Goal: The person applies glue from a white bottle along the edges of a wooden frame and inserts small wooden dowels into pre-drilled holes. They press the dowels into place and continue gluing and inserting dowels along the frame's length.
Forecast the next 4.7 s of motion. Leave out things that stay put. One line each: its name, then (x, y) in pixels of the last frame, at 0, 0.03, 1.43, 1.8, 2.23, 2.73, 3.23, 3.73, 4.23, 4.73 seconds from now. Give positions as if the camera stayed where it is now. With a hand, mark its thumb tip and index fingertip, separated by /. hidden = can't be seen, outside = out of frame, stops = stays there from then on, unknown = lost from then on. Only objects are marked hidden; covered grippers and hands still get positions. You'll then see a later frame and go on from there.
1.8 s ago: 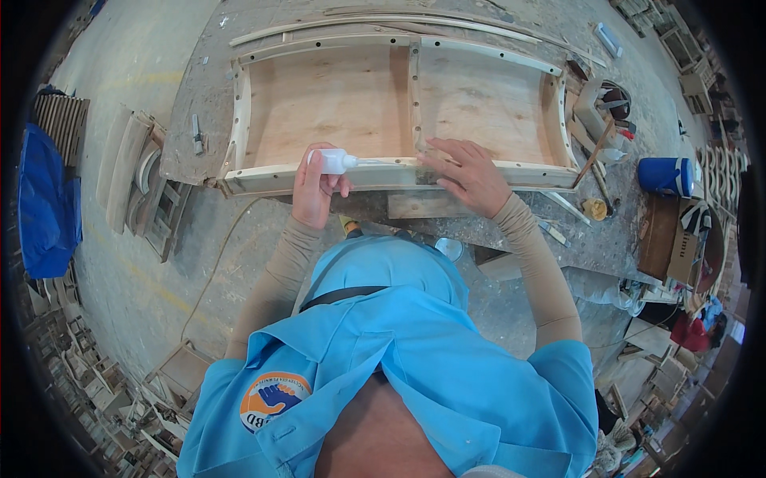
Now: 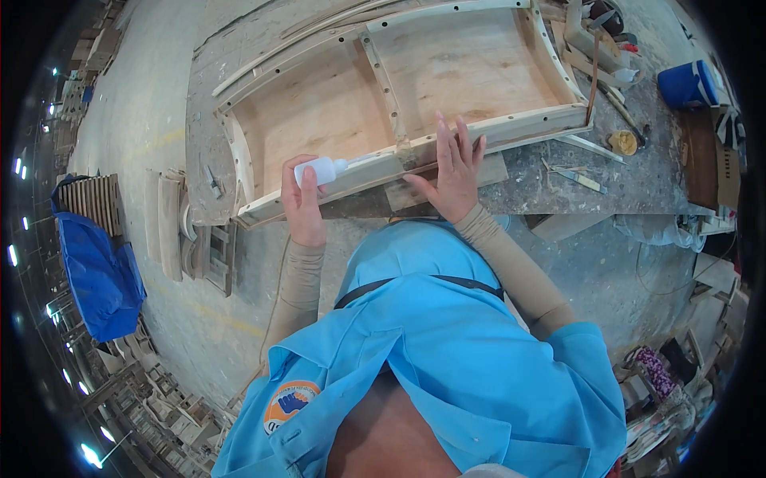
left hand: (304, 167)/(316, 161) (305, 166)/(316, 161) (305, 155)/(321, 153) (304, 156)/(320, 153) (303, 157)/(320, 153) (304, 156)/(322, 153) (302, 155)/(321, 152) (302, 156)/(319, 153) (313, 157)/(319, 153) (324, 160)/(323, 152)
right hand: (408, 178)/(440, 123) (407, 178)/(440, 122) (412, 169)/(401, 142) (413, 168)/(402, 144) (411, 167)/(400, 144) (412, 166)/(403, 143) (410, 168)/(398, 138) (407, 185)/(400, 149) (417, 177)/(442, 132) (418, 172)/(446, 129)

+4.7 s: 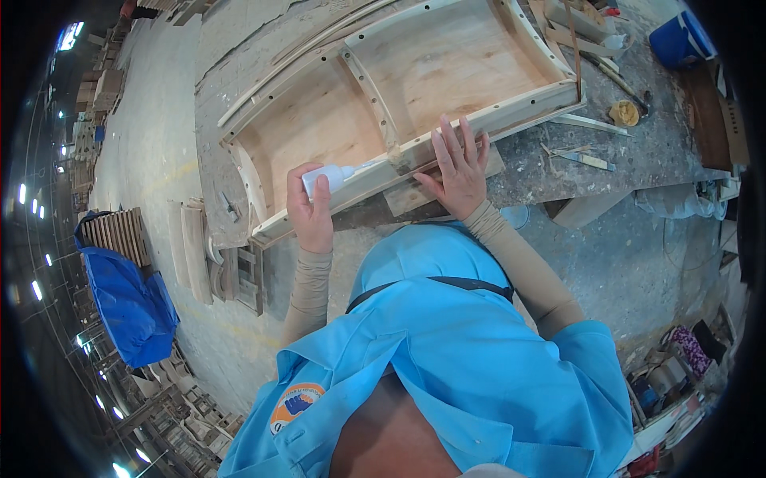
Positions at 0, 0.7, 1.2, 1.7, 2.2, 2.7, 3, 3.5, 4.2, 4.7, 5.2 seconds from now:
white glue bottle: (327, 179) (332, 184) (340, 185) (345, 186) (346, 185) (343, 188) (347, 187) (347, 187) (349, 182) (350, 184) (342, 185)
left hand: (320, 176)/(319, 169) (337, 183)/(323, 171) (349, 185)/(332, 172) (356, 186)/(338, 175) (359, 186)/(340, 174) (355, 188)/(337, 177) (359, 187)/(342, 174) (357, 189)/(340, 175) (359, 184)/(340, 171) (362, 186)/(342, 173) (352, 187)/(333, 174)

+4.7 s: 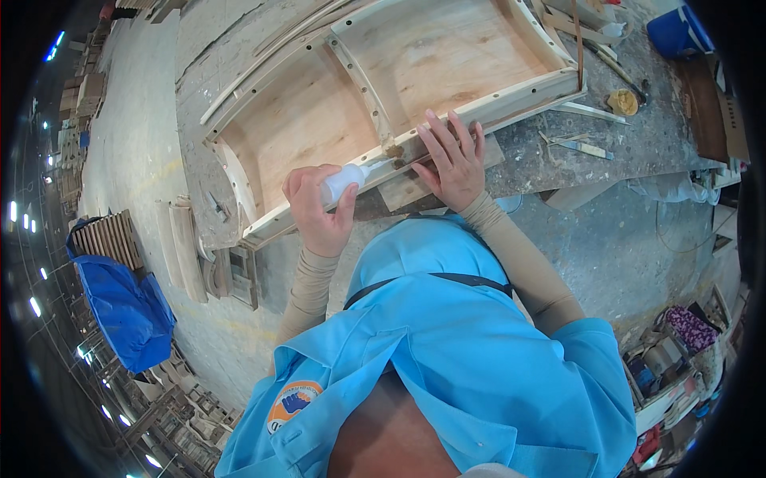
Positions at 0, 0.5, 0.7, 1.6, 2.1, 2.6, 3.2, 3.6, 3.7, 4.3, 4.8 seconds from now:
white glue bottle: (343, 182) (335, 183) (330, 181) (328, 178) (335, 180) (329, 177) (327, 173) (320, 165) (316, 161) (315, 150) (330, 163)
left hand: (356, 183)/(335, 170) (346, 184)/(325, 172) (340, 181)/(319, 168) (334, 178)/(318, 166) (343, 181)/(324, 169) (339, 177)/(320, 164) (337, 173)/(318, 161) (320, 161)/(310, 153) (308, 153)/(306, 148) (308, 143)/(312, 139) (335, 163)/(322, 152)

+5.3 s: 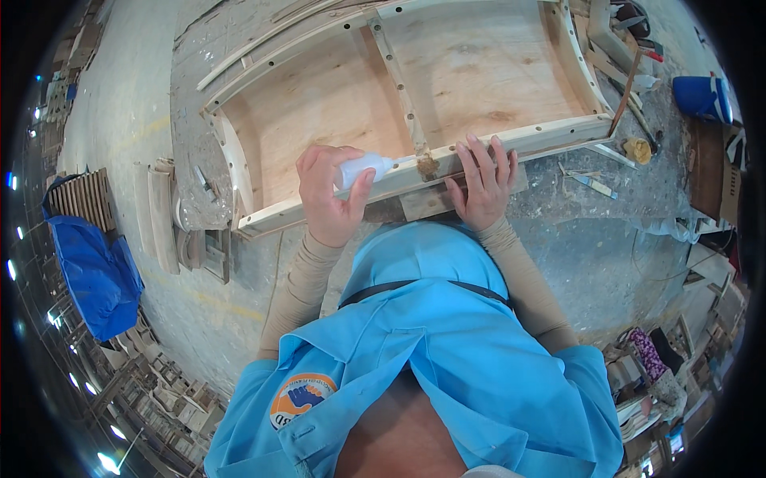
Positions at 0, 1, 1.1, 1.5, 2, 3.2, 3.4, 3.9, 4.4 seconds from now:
white glue bottle: (363, 170) (360, 158) (362, 161) (359, 161) (306, 153) (214, 150) (214, 150) (208, 162) (208, 162)
short pale wooden strip: (612, 154) (612, 154) (612, 154) (612, 154) (612, 154) (612, 154) (612, 154) (612, 154) (595, 158)
left hand: (372, 170)/(357, 157) (360, 167)/(347, 157) (359, 170)/(345, 160) (356, 169)/(344, 161) (270, 163)/(293, 151) (219, 150)/(200, 147) (219, 156)/(196, 152) (173, 201)/(152, 199) (204, 202)/(179, 186)
right hand: (450, 178)/(460, 144) (455, 170)/(463, 136) (455, 170)/(463, 136) (456, 169)/(463, 137) (453, 178)/(452, 149) (442, 202)/(464, 164) (478, 196)/(498, 166) (595, 150)/(602, 140) (599, 170)/(601, 156)

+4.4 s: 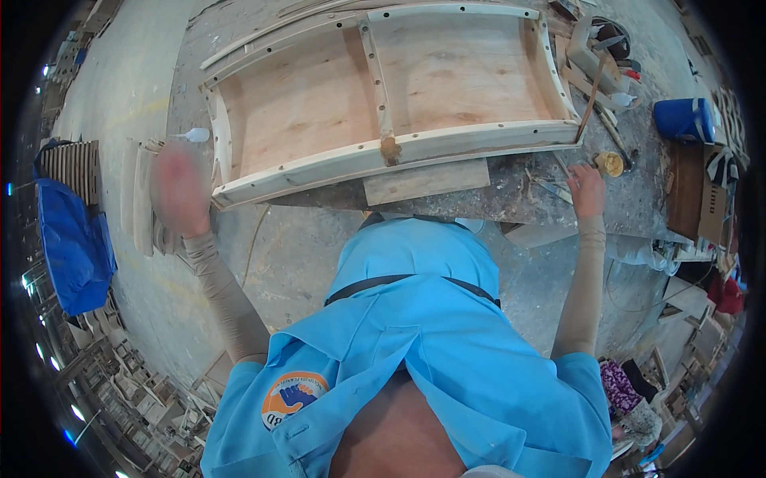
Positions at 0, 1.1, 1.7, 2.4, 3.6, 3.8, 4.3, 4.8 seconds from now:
short pale wooden strip: (564, 167) (393, 227) (349, 236) (422, 191) (422, 150) (403, 174) (413, 180) (195, 179)
left hand: (186, 161)/(168, 142) (345, 199)/(355, 190) (360, 200)/(364, 202) (356, 169)/(364, 160) (384, 162)/(397, 138) (391, 188)/(410, 157) (387, 162)/(407, 165) (120, 141)/(143, 119)
right hand: (570, 183)/(572, 170) (430, 237)/(431, 230) (395, 233)/(394, 214) (453, 193)/(443, 185) (436, 177)/(430, 175) (414, 193)/(405, 194) (412, 194)/(408, 181) (443, 185)/(433, 156)

